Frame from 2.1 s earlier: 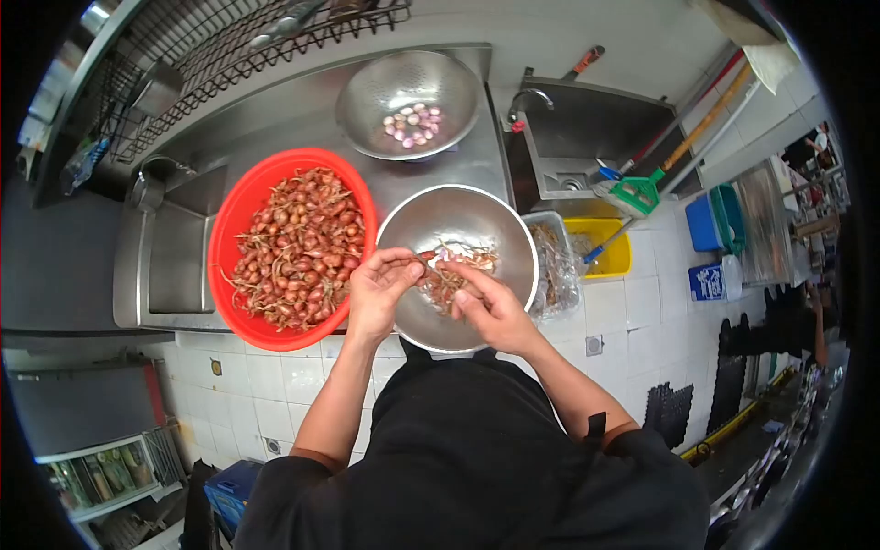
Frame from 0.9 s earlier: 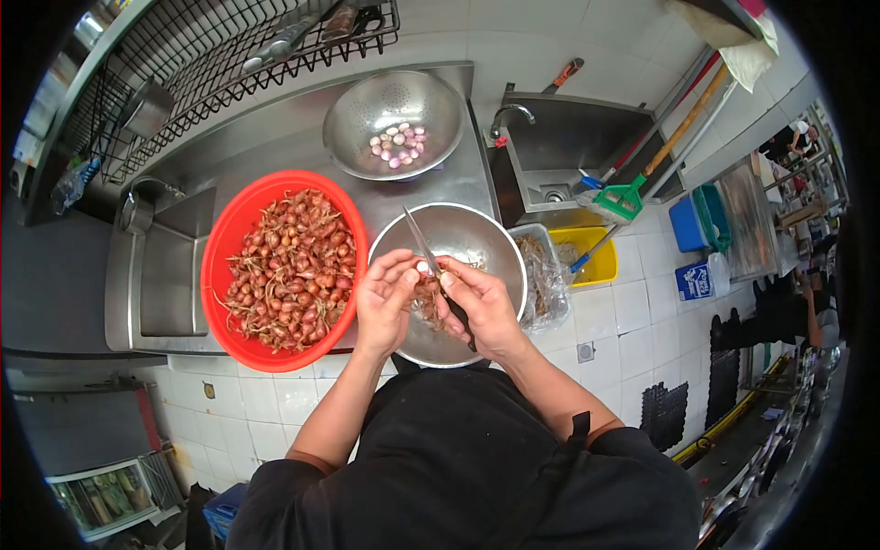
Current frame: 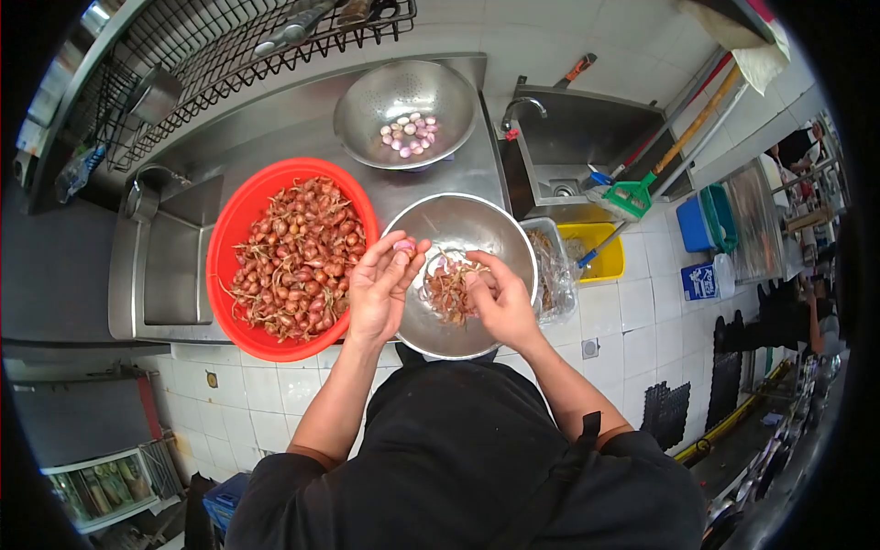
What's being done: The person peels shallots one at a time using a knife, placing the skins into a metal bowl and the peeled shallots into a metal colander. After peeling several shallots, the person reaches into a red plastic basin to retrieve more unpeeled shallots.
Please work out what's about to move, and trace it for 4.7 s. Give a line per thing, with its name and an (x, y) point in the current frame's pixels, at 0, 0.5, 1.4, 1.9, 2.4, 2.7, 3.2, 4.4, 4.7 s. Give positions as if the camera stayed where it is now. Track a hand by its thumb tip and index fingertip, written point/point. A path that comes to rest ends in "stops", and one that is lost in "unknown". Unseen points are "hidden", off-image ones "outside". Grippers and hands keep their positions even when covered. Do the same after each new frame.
black-handled paring knife: (470, 272) (430, 263) (444, 249) (466, 263) (430, 266) (433, 267) (433, 269) (438, 252) (439, 252)
shallot: (404, 247) (415, 257) (421, 250) (412, 255) (417, 250) (423, 252) (421, 252) (428, 265) (429, 262)
left hand: (398, 249)/(402, 232) (421, 260)/(407, 246) (410, 253)/(414, 232) (391, 251)/(408, 233) (412, 255)/(413, 231) (410, 254)/(416, 232) (420, 259)/(414, 231) (421, 273)/(427, 239) (429, 269)/(427, 234)
right hand: (470, 276)/(468, 254) (441, 282)/(437, 242) (456, 265)/(443, 246) (478, 278)/(473, 272) (446, 283)/(448, 265) (453, 289)/(456, 270) (454, 289)/(445, 248) (464, 279)/(449, 253) (463, 279)/(447, 256)

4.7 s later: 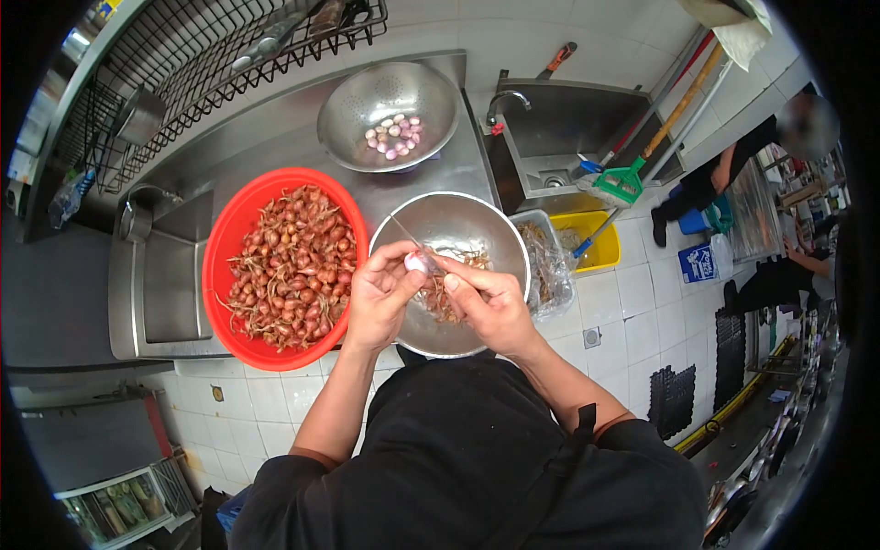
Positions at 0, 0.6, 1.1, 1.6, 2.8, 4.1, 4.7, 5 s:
black-handled paring knife: (425, 252) (431, 273) (429, 256) (420, 255) (426, 266) (473, 252) (481, 257) (484, 285)
shallot: (417, 263) (415, 264) (413, 265) (411, 266) (415, 270) (399, 211) (425, 252) (409, 228)
left hand: (417, 270)/(412, 235) (418, 275)/(406, 246) (414, 276)/(408, 245) (403, 273)/(404, 242) (415, 273)/(416, 246) (385, 205)/(397, 206) (409, 243)/(429, 232) (399, 215)/(410, 215)
right hand: (450, 277)/(433, 255) (445, 290)/(439, 255) (448, 284)/(432, 260) (444, 282)/(425, 258) (444, 287)/(431, 254) (484, 259)/(481, 281) (483, 248)/(466, 243) (485, 262)/(470, 267)

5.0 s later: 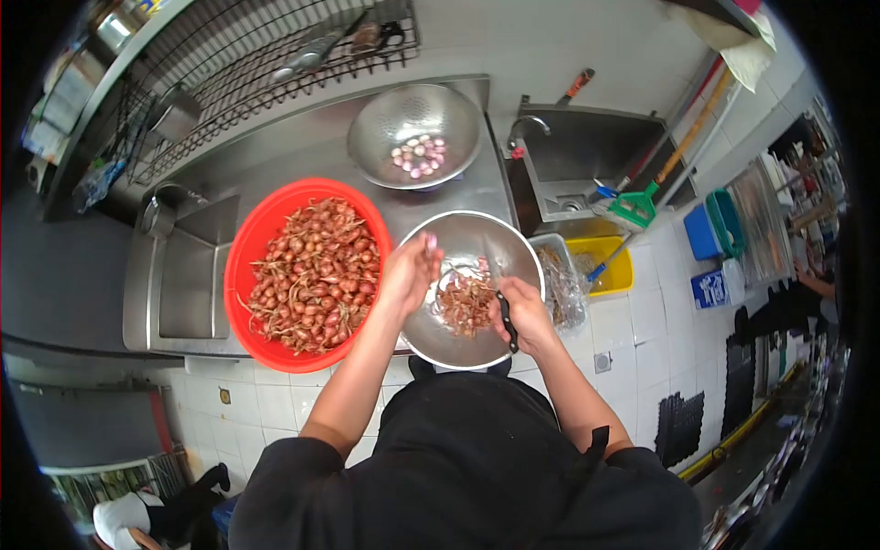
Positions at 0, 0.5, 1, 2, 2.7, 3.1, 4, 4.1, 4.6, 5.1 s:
black-handled paring knife: (500, 300) (488, 284) (479, 295) (461, 271) (487, 289) (451, 284) (459, 271) (457, 267) (480, 279) (448, 288)
shallot: hidden hidden (298, 253) (458, 287) (429, 270) (442, 277) (449, 272) (447, 272) (432, 275) (436, 273)
left hand: (423, 229)/(433, 230) (353, 218)/(352, 216) (296, 248)/(291, 240) (464, 297)/(455, 273) (423, 272)/(422, 255) (440, 281)/(433, 267) (432, 270)/(444, 257) (436, 271)/(444, 255) (412, 265)/(430, 253) (435, 279)/(435, 256)
right hand: (503, 277)/(488, 282) (485, 308)/(492, 306) (470, 296)/(464, 291) (478, 297)/(472, 266) (484, 289)/(482, 266) (467, 300)/(462, 271) (473, 283)/(457, 268) (473, 283)/(458, 267) (495, 285)/(490, 277) (466, 306)/(460, 270)

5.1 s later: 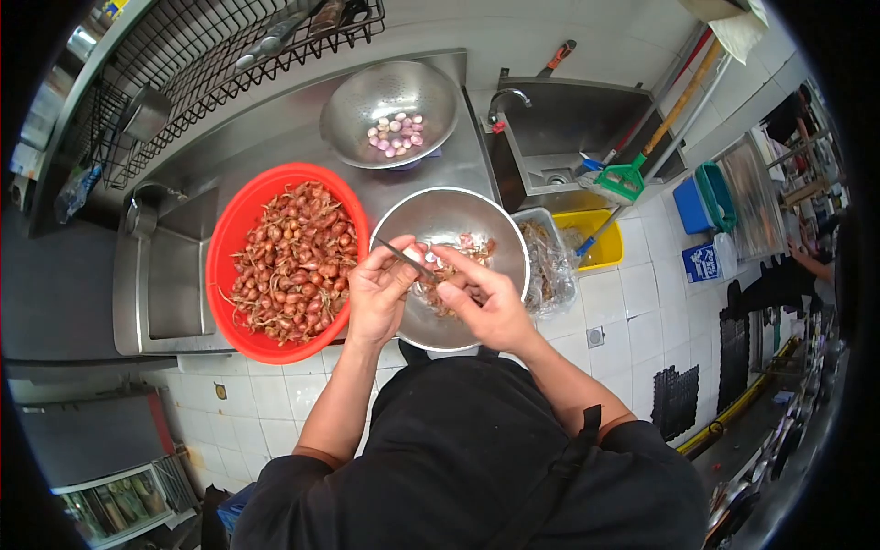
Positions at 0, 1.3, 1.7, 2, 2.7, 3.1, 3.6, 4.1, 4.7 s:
black-handled paring knife: (424, 269) (441, 261) (425, 268) (437, 244) (415, 268) (418, 267) (426, 244) (457, 238) (475, 275)
shallot: (411, 254) (417, 256) (415, 257) (418, 259) (410, 256) (410, 258) (416, 254) (416, 258) (424, 276)
left hand: (409, 261)/(410, 236) (413, 261)/(414, 232) (418, 267)/(414, 238) (410, 265)/(408, 232) (409, 266)/(399, 239) (409, 266)/(398, 240) (401, 257)/(409, 235) (402, 261)/(407, 237) (420, 281)/(412, 263)
right hand: (443, 287)/(436, 250) (450, 268)/(436, 234) (443, 281)/(431, 248) (452, 271)/(436, 251) (434, 284)/(426, 245) (436, 282)/(424, 252) (446, 270)/(432, 248) (468, 256)/(456, 242) (476, 283)/(461, 264)

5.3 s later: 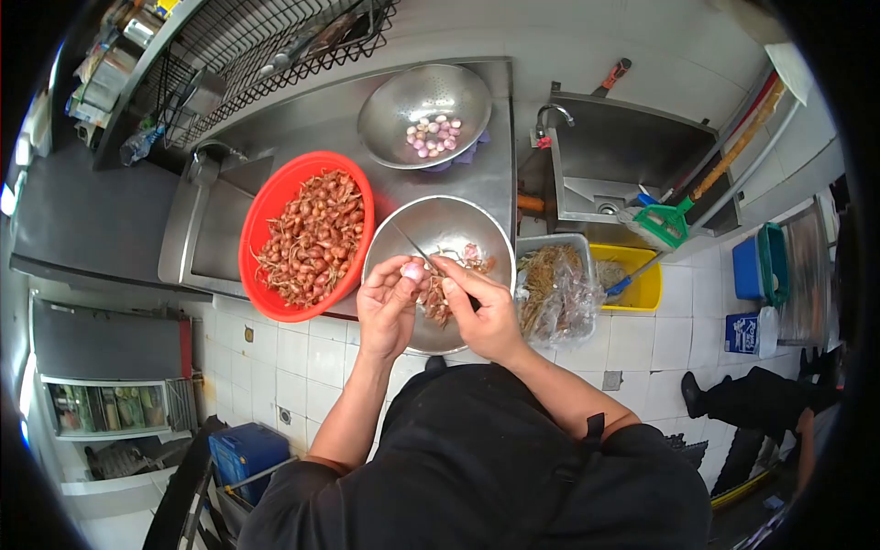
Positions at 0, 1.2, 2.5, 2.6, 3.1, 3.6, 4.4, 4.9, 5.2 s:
black-handled paring knife: (432, 264) (400, 233) (452, 263) (448, 261) (411, 255) (375, 263) (395, 253) (430, 253) (380, 266)
shallot: (413, 272) (350, 241) hidden hidden hidden hidden hidden hidden hidden
shallot: hidden hidden hidden hidden (300, 219) (369, 259) (390, 256) (374, 253) (371, 265)
left hand: (406, 275)/(405, 255) (343, 243)/(351, 222) (363, 193)/(365, 191) (336, 203)/(334, 201) (293, 222)/(298, 210) (367, 260)/(366, 241) (382, 256)/(390, 234) (366, 256)/(374, 232) (375, 269)/(371, 241)
right hand: (447, 282)/(438, 257) (398, 257)/(402, 236) (446, 273)/(457, 272) (439, 277)/(453, 272) (407, 269)/(417, 257) (385, 283)/(388, 253) (401, 267)/(398, 248) (438, 272)/(448, 255) (388, 285)/(398, 250)

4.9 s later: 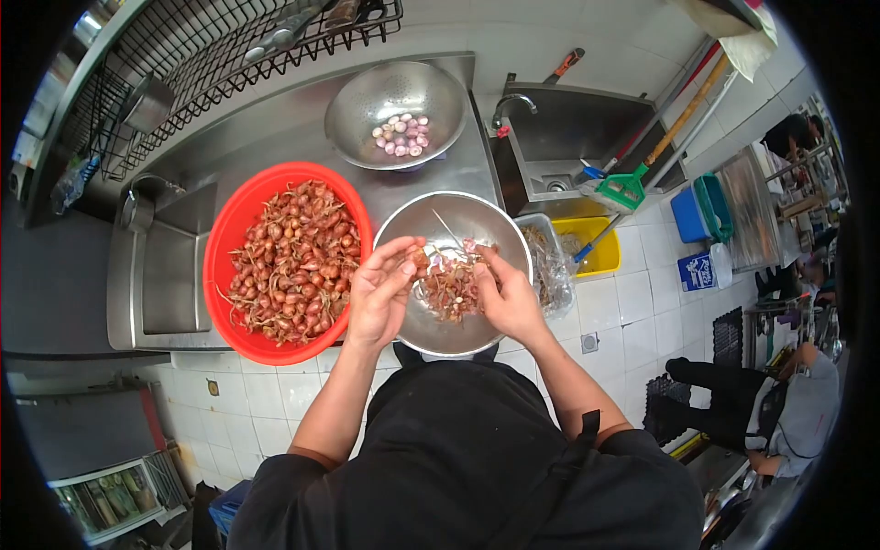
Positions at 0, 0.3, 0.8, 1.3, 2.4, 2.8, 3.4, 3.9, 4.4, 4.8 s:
black-handled paring knife: (462, 249) (432, 269) (433, 267) (435, 252) (470, 235) (435, 260) (426, 273) (426, 277) (434, 264) (464, 247)
shallot: (417, 257) (420, 270) (420, 263) (428, 258) (416, 262) (412, 260) (414, 263) (406, 277) (418, 266) (411, 266)
left hand: (410, 262)/(410, 235) (426, 274)/(413, 244) (421, 267)/(413, 247) (425, 268)/(418, 248) (406, 270)/(411, 244) (409, 267)/(402, 247) (419, 270)/(406, 250) (417, 280)/(401, 256) (402, 272)/(406, 248) (401, 269)/(404, 247)
right hand: (479, 265)/(477, 248) (450, 287)/(446, 249) (447, 284)/(441, 247) (452, 273)/(445, 245) (482, 245)/(471, 237) (453, 281)/(448, 261) (445, 290)/(444, 266) (443, 292)/(430, 259) (452, 283)/(433, 258) (470, 270)/(457, 246)

